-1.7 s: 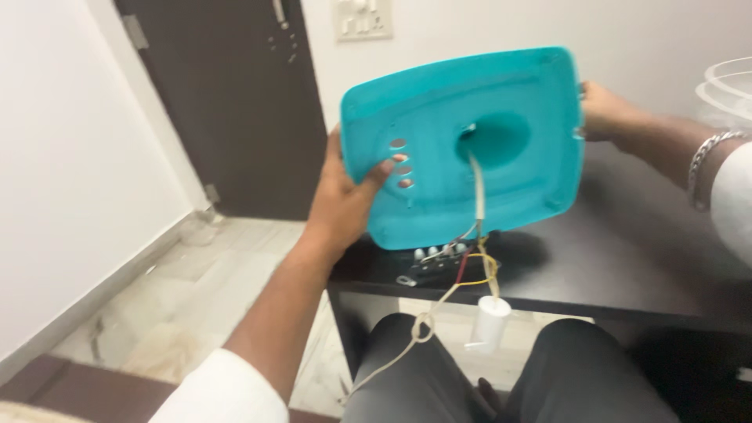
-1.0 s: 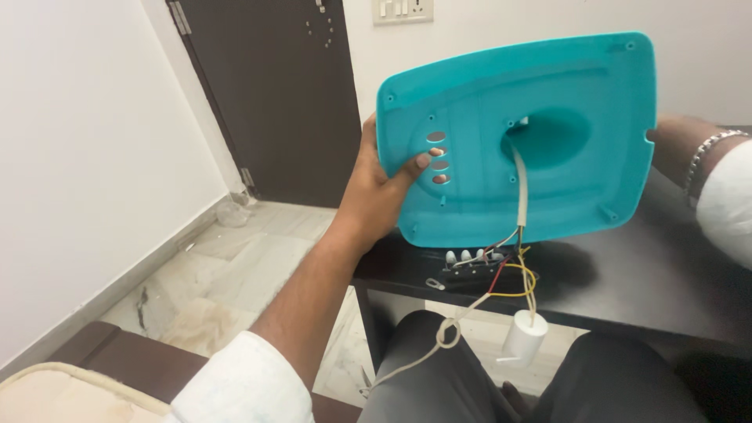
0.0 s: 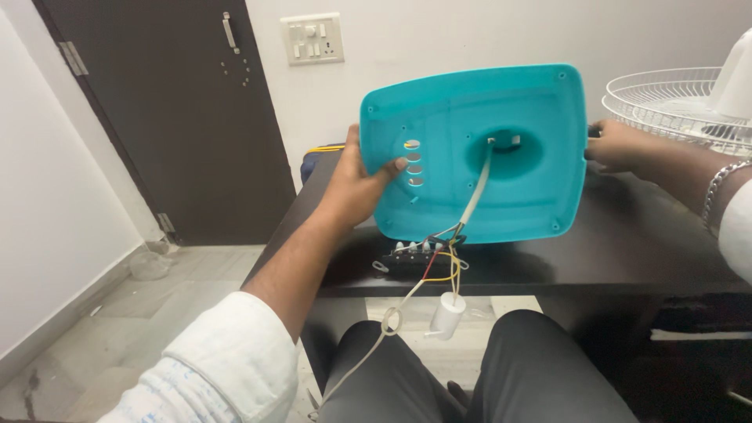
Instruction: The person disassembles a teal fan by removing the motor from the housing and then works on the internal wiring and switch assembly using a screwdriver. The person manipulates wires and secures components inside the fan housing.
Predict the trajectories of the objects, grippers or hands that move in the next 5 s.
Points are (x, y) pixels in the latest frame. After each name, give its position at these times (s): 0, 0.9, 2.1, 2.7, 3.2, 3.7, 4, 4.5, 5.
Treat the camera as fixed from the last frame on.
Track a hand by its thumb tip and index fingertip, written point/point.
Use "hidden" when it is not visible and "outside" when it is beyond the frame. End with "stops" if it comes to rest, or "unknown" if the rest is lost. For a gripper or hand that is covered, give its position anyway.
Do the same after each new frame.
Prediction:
teal fan base housing: (475, 155) (505, 156) (491, 151) (499, 147) stops
white knotted power cord: (391, 321) (391, 321) (391, 321) (391, 321) (391, 321) (391, 321) (391, 321) (437, 303) (447, 232)
left hand: (404, 160)/(385, 129) (426, 164)/(407, 136) (420, 167)/(400, 133) (426, 162)/(400, 139) (260, 20)/(247, 5) (234, 38)/(250, 36) outside/(233, 18) (382, 370)/(374, 331) (331, 315)/(341, 324)
right hand: (570, 144)/(583, 144) (584, 163)/(624, 102) (563, 166)/(595, 104) (579, 145)/(610, 98) (629, 118)/(650, 78) (570, 159)/(597, 132) (491, 251)/(486, 219) (500, 281)/(493, 221) (526, 299)/(519, 275)

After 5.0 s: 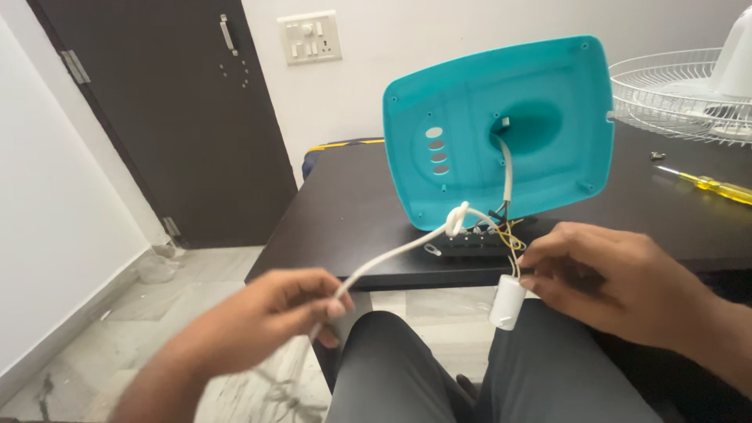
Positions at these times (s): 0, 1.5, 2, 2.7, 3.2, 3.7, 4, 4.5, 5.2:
teal fan base housing: (499, 134) (499, 134) (499, 134) (499, 134) (499, 134) (499, 134) (499, 134) (473, 116) (473, 113)
black switch assembly: (472, 244) (472, 244) (472, 244) (472, 244) (472, 244) (492, 241) (489, 213) (448, 153) (423, 161)
white cylindrical capacitor: (508, 302) (508, 302) (508, 302) (508, 302) (508, 302) (524, 299) (525, 291) (552, 154) (514, 163)
white knotted power cord: (456, 220) (482, 148) (523, 148) (597, 164) (608, 134) stops
left hand: (341, 304)/(351, 314) (612, 52)/outside (525, 149)/(486, 119) (571, 206)/(573, 178) (515, 198)/(477, 165) (489, 266)/(476, 234) (480, 229)/(476, 202) (451, 171)/(430, 146) (421, 180)/(410, 152)
right hand: (537, 286)/(530, 262) (738, 65)/(729, 72) (588, 141)/(606, 113) (647, 78)/(643, 71) (649, 114)/(660, 106) (521, 330)/(519, 269) (512, 297)/(533, 265) (544, 172)/(546, 148) (537, 185)/(557, 152)

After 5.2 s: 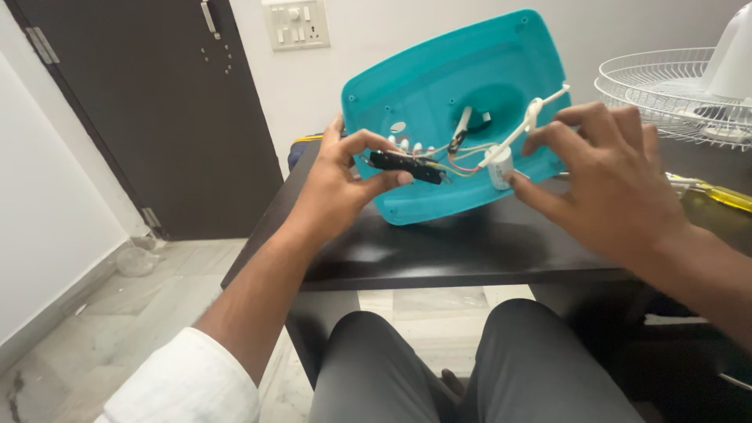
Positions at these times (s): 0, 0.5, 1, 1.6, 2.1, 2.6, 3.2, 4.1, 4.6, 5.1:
teal fan base housing: (458, 116) (477, 126) (489, 120) (500, 137) (505, 137) (503, 135) (505, 135) (497, 137) (481, 136) (480, 142)
black switch assembly: (407, 167) (424, 154) (441, 139) (452, 157) stops
white cylindrical capacitor: (499, 167) (522, 204) stops
left hand: (406, 183)/(394, 155) (420, 170)/(416, 138) (427, 140)/(388, 84) (413, 155)/(396, 112) (414, 156)/(389, 101) (438, 149)/(391, 108) (439, 151)/(393, 97) (438, 146)/(392, 99) (428, 146)/(387, 99) (428, 148)/(389, 101)
right hand: (523, 188)/(542, 155) (458, 182)/(469, 141) (447, 167)/(463, 125) (447, 173)/(458, 156) (447, 165)/(459, 152) (451, 163)/(462, 145) (456, 162)/(460, 151) (561, 236)/(578, 227) outside unknown

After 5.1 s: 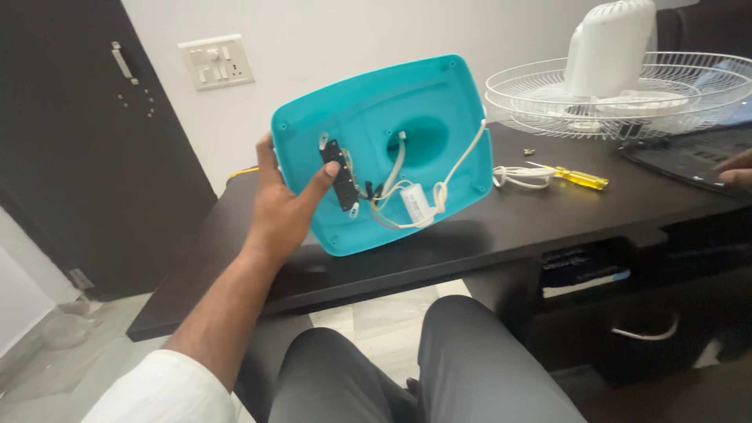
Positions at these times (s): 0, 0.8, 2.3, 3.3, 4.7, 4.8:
teal fan base housing: (383, 155) (363, 157) (392, 156) (365, 155) (383, 154) (385, 155)
black switch assembly: (340, 175) (322, 178) (340, 184) (317, 177) (332, 179) (334, 180)
small metal screw: hidden (705, 152) (334, 165) (341, 176) (327, 158) (327, 160)
left hand: (332, 168)/(290, 129) (315, 171)/(272, 136) (332, 178)/(284, 136) (311, 170)/(264, 125) (325, 174)/(275, 131) (326, 174)/(276, 131)

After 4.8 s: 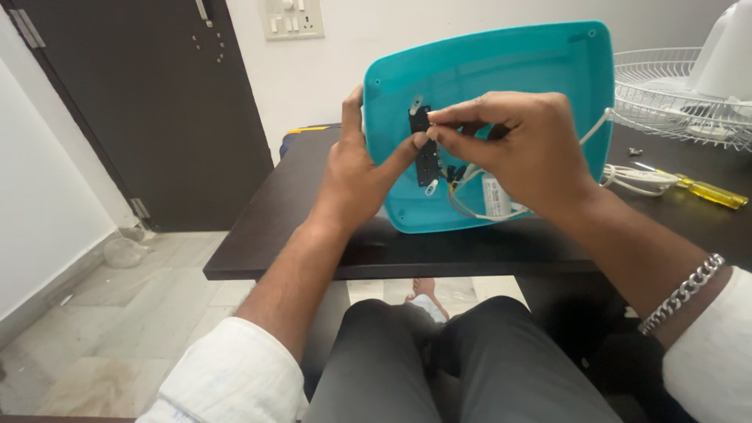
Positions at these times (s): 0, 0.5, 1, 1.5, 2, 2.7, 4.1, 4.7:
small metal screw: (430, 122) (439, 123) (428, 102) (434, 100) (438, 103) (431, 95) stops
left hand: (420, 139)/(372, 84) (423, 139)/(375, 86) (426, 138)/(376, 86) (431, 137)/(398, 92) (434, 137)/(416, 102) stops
right hand: (438, 136)/(436, 115) (445, 135)/(448, 118) (435, 109)/(441, 99) (441, 105)/(447, 98) (443, 110)/(451, 102) (439, 101)/(444, 93) (432, 113)/(442, 100) (432, 111)/(441, 96)

